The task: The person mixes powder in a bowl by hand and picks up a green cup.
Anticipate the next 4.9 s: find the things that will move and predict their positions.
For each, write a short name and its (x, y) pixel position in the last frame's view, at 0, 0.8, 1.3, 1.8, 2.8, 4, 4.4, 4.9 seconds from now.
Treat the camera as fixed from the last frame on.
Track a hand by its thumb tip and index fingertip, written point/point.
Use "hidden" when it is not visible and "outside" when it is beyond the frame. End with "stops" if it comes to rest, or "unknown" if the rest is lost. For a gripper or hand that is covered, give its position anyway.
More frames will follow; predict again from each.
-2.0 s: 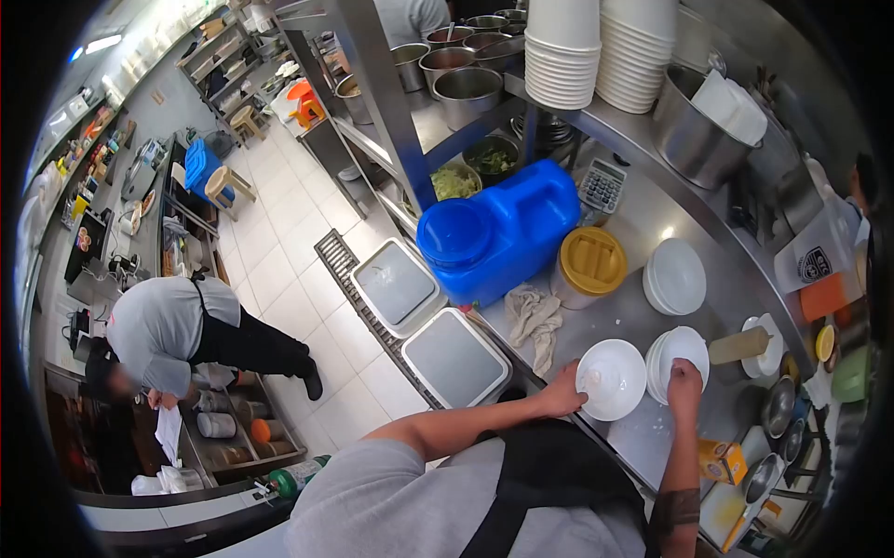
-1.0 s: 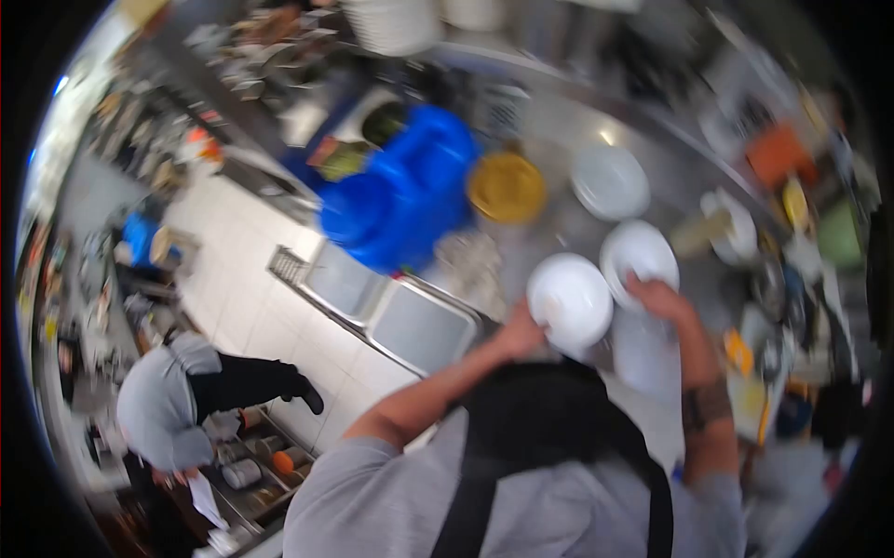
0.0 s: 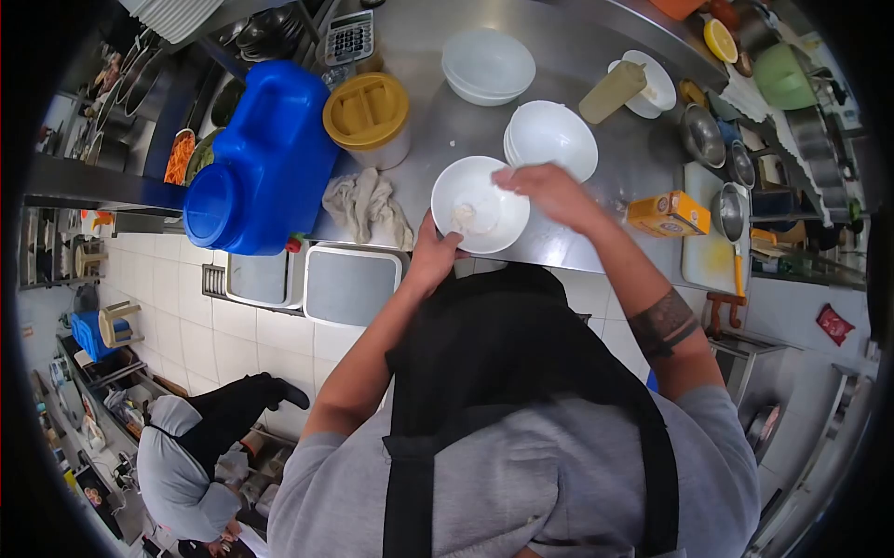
left hand: (460, 236)/(450, 203) (450, 227)/(442, 200) (449, 227)/(440, 199) (433, 217)/(421, 190) unknown
right hand: (509, 176)/(497, 175) (488, 218)/(471, 192) (474, 229)/(451, 214) (488, 206)/(473, 181) (460, 223)/(443, 195) (468, 222)/(439, 206) (468, 223)/(444, 209) (487, 197)/(467, 181)

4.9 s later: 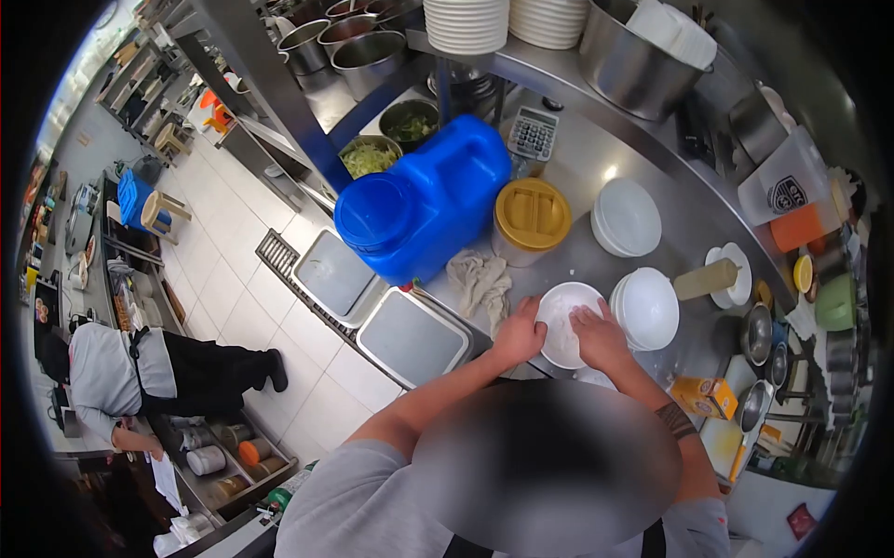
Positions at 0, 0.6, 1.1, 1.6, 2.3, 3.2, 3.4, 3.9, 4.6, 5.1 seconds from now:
right hand: (583, 331)/(574, 310) (591, 356)/(588, 353) (574, 364)/(554, 350) (566, 362)/(550, 350) (578, 356)/(574, 355) (548, 331)/(564, 325) (554, 338)/(571, 331) (560, 344)/(555, 330) (564, 348)/(555, 324) (567, 333)/(560, 305)

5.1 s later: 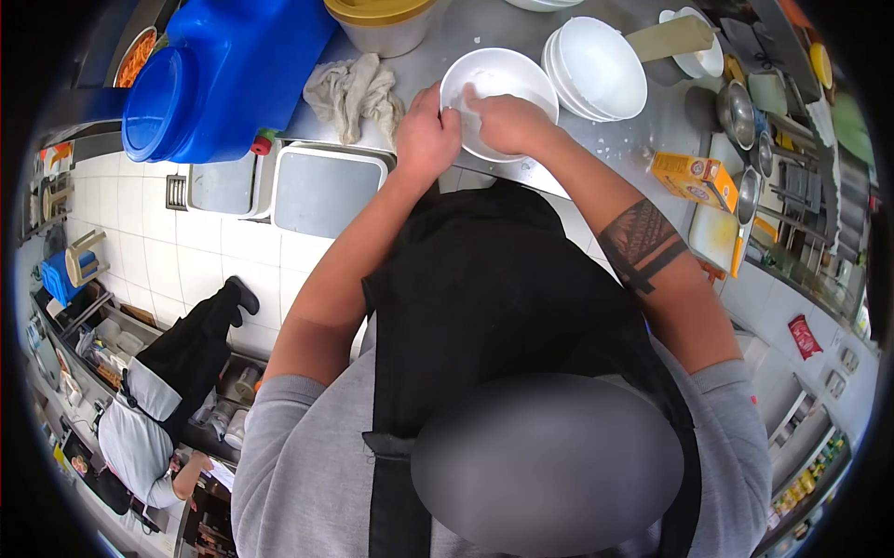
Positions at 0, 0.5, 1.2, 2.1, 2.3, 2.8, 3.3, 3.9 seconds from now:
left hand: (449, 105)/(446, 79) (449, 104)/(448, 78) (451, 106)/(446, 79) (451, 106)/(449, 80) (450, 106)/(448, 79) (451, 104)/(451, 78) (448, 100)/(449, 77) (437, 74)/(437, 68)
right hand: (494, 116)/(474, 84) (500, 140)/(467, 120) (499, 136)/(479, 143) (494, 128)/(474, 122) (506, 98)/(483, 91) (487, 110)/(462, 80) (497, 144)/(477, 140) (473, 146)/(463, 131)

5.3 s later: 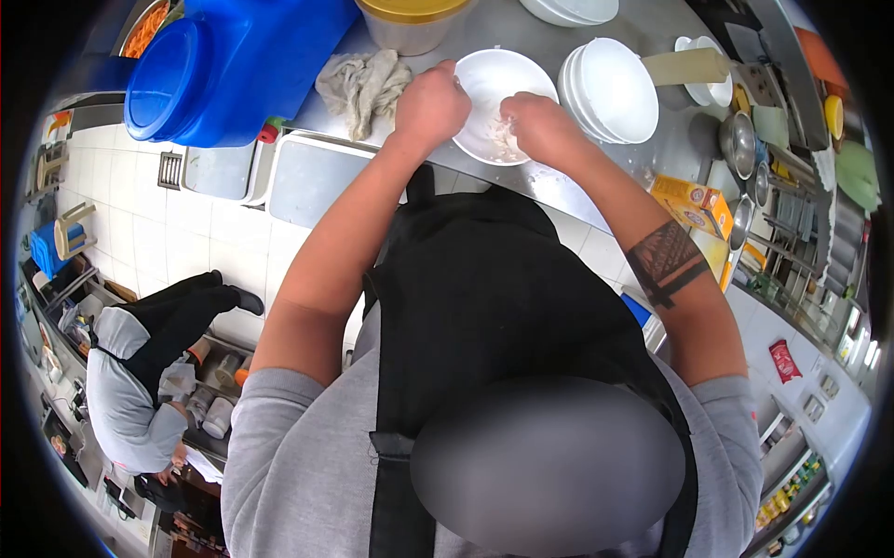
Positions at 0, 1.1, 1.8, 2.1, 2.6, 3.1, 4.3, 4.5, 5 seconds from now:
left hand: (454, 80)/(451, 73) (458, 78)/(456, 71) (467, 74)/(464, 67) (467, 73)/(464, 69) (468, 74)/(465, 76) (471, 75)/(469, 76) (472, 73)/(467, 73) (475, 72)/(471, 70) (464, 70)/(449, 71)
right hand: (518, 125)/(503, 122) (478, 131)/(495, 115) (493, 129)/(476, 119) (549, 144)/(505, 147) (531, 139)/(496, 140) (501, 129)/(476, 113) (537, 152)/(535, 150) (524, 161)/(509, 165) (503, 132)/(456, 123)

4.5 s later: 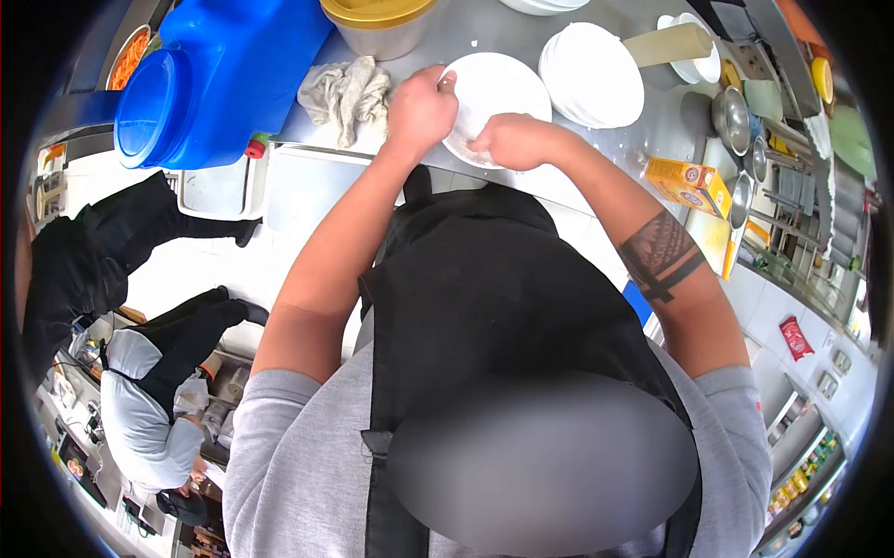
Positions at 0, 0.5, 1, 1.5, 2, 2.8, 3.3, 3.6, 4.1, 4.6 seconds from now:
white bowl with powder: (493, 110) (481, 94) (480, 99) (478, 102) (479, 108) stops
left hand: (451, 69)/(448, 67) (440, 68)/(427, 70) (440, 64)/(436, 62) (443, 62)/(441, 58) (453, 64)/(447, 67) (457, 58)/(448, 60) (433, 80)/(415, 73) (433, 85)/(429, 85) stops
right hand: (509, 153)/(496, 158) (485, 126)/(437, 121) (523, 135)/(477, 142) (513, 132)/(483, 133) (481, 128)/(440, 122) (516, 136)/(487, 143) (509, 145)/(473, 149) (500, 151)/(465, 147) (494, 140)/(456, 142) (493, 126)/(441, 134)

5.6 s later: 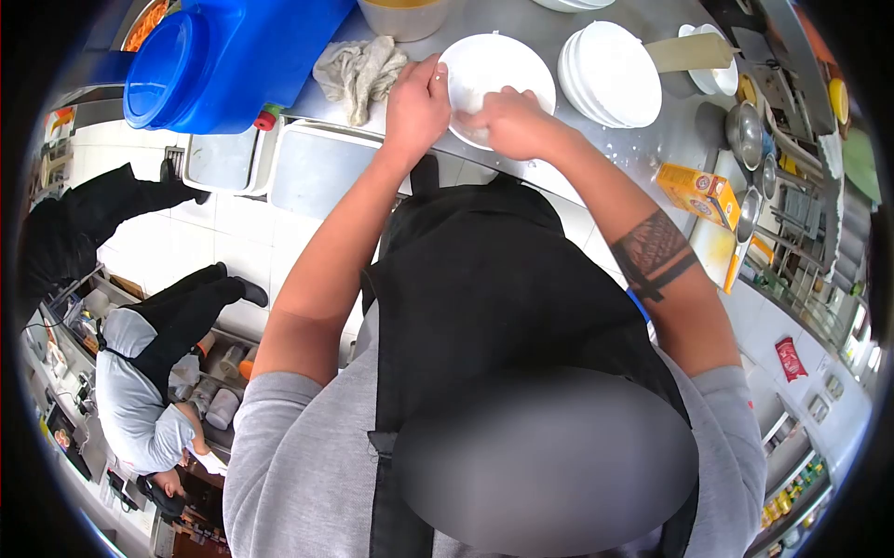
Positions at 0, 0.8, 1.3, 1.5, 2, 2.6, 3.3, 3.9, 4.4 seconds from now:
left hand: (443, 65)/(444, 53) (454, 61)/(457, 50) stops
right hand: (503, 123)/(460, 120) (521, 110)/(475, 101) (509, 129)/(478, 128) (513, 122)/(472, 122) (529, 129)/(499, 117) (513, 107)/(487, 87) (490, 113)/(474, 94) (497, 130)/(482, 127) (532, 152)/(505, 131)

